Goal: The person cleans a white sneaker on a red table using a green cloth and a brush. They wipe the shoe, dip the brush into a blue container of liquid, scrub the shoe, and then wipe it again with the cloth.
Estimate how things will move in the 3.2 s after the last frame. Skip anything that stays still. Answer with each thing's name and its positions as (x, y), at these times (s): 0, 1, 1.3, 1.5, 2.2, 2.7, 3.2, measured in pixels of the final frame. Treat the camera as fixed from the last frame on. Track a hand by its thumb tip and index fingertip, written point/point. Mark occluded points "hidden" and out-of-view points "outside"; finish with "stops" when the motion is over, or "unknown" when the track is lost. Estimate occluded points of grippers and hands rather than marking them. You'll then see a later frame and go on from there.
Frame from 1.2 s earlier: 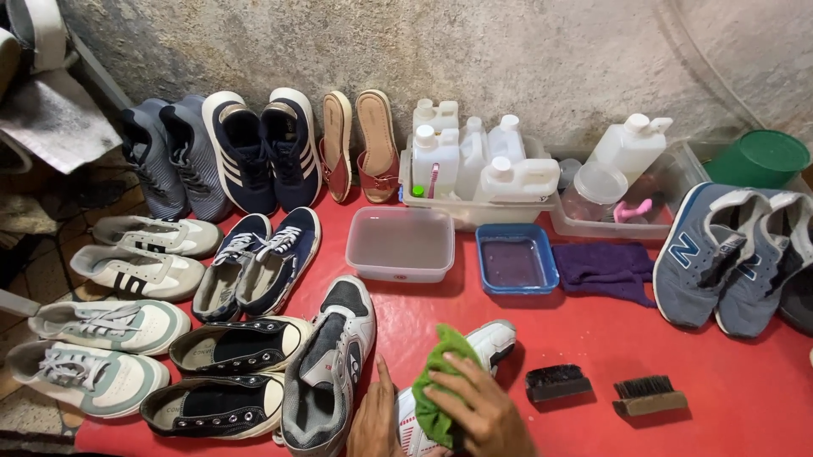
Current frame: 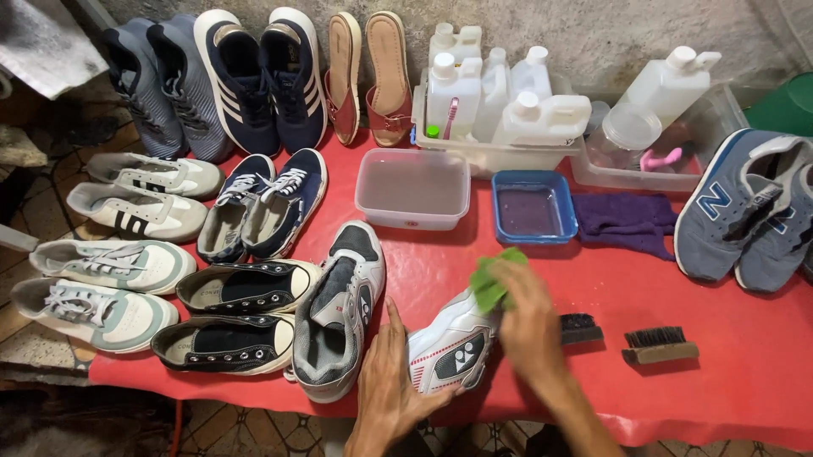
green cloth: (494, 279) (440, 330) (450, 317) (473, 296) (481, 292) (470, 307) (460, 318)
white sneaker with red stripes: (457, 343) (468, 328) (465, 332) (459, 338) (459, 340) (464, 335) (463, 333)
right hand: (518, 315)/(489, 273) (472, 338)/(433, 324) (466, 342)/(437, 321) (503, 322)/(459, 291) (501, 321)/(461, 292) (508, 334)/(464, 304) (499, 332)/(452, 310)

